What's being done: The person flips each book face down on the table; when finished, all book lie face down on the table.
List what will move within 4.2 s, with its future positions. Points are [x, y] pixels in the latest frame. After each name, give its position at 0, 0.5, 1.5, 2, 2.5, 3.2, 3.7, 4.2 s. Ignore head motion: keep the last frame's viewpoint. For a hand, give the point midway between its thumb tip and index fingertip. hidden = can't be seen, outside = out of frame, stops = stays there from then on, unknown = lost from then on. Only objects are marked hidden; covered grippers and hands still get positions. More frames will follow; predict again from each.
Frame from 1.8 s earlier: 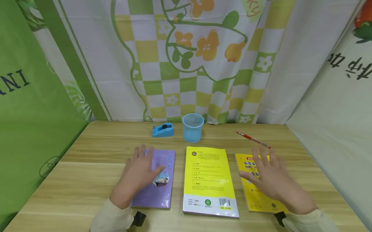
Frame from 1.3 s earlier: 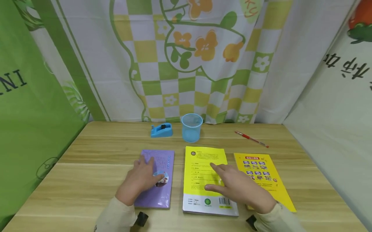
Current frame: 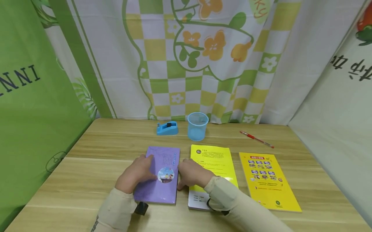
purple book: [159, 174] [160, 174] [158, 173] [160, 171] [165, 169] stops
left hand: [157, 168] [157, 170] [155, 175] [159, 169] [165, 167] [168, 164] stops
right hand: [181, 180] [179, 178] [175, 176] [179, 176] [179, 167] [175, 158] [174, 155] [172, 153]

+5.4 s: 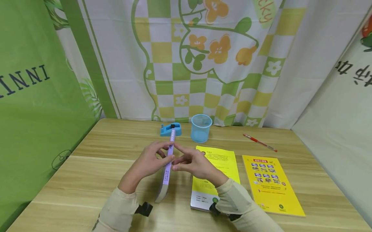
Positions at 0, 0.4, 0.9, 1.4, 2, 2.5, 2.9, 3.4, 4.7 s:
purple book: [168, 166] [163, 165] [163, 165] [166, 163] [164, 168] [162, 173] stops
left hand: [177, 150] [168, 148] [162, 148] [162, 147] [156, 155] [148, 165] [148, 167] [152, 162] [210, 175]
right hand: [175, 154] [175, 160] [171, 167] [173, 162] [175, 171] [176, 173] [177, 175] [182, 169] [238, 172]

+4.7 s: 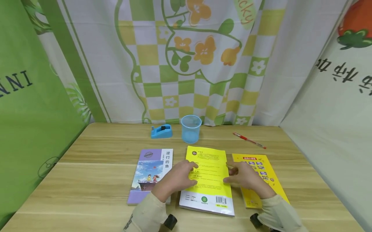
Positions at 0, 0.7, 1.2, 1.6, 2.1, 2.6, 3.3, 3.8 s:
large yellow and white book: [206, 179] [206, 179] [207, 178] [207, 177] [205, 173] [204, 171] [207, 171] [210, 173]
left hand: [199, 174] [195, 180] [195, 180] [195, 179] [201, 174] [207, 168] [210, 166] [212, 163]
right hand: [227, 171] [229, 172] [229, 173] [228, 170] [226, 161] [222, 160] [220, 156] [218, 158]

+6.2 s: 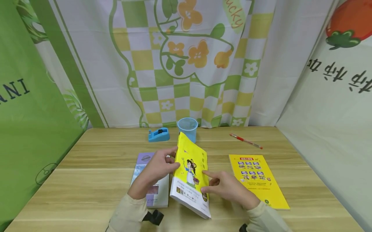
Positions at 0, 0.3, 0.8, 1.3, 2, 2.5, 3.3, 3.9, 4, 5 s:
large yellow and white book: [191, 175] [194, 177] [199, 178] stops
left hand: [182, 155] [183, 162] [183, 177] [183, 179] [182, 180] [182, 181] [184, 175] [202, 172] [211, 175] [249, 187]
right hand: [202, 180] [208, 178] [216, 177] [216, 177] [216, 177] [216, 177] [217, 176] [232, 164] [238, 162] [266, 170]

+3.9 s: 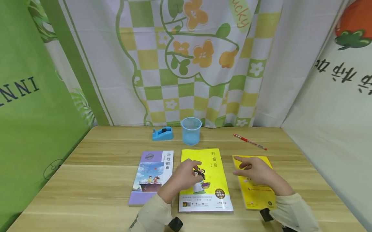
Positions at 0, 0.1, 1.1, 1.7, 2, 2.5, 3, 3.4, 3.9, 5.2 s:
golden yellow cartoon book: [260, 182] [260, 182] [260, 182] [260, 182] [260, 181] [261, 178] [261, 174] [255, 173] [256, 173] [246, 176]
left hand: [205, 171] [214, 175] [253, 188] [251, 189] [252, 190] [253, 189] [260, 183] [262, 171] [261, 168] [248, 162]
right hand: [236, 164] [241, 163] [270, 172] [270, 173] [271, 173] [272, 169] [271, 162] [268, 163] [266, 166] [257, 176]

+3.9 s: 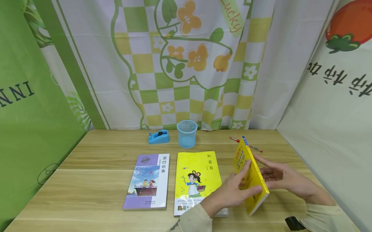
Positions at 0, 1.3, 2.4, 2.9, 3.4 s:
golden yellow cartoon book: [250, 175] [240, 178] [249, 181] [252, 182] [252, 183]
left hand: [255, 170] [243, 164] [243, 180] [240, 183] [242, 188]
right hand: [260, 168] [253, 178] [260, 180] [265, 180] [267, 181]

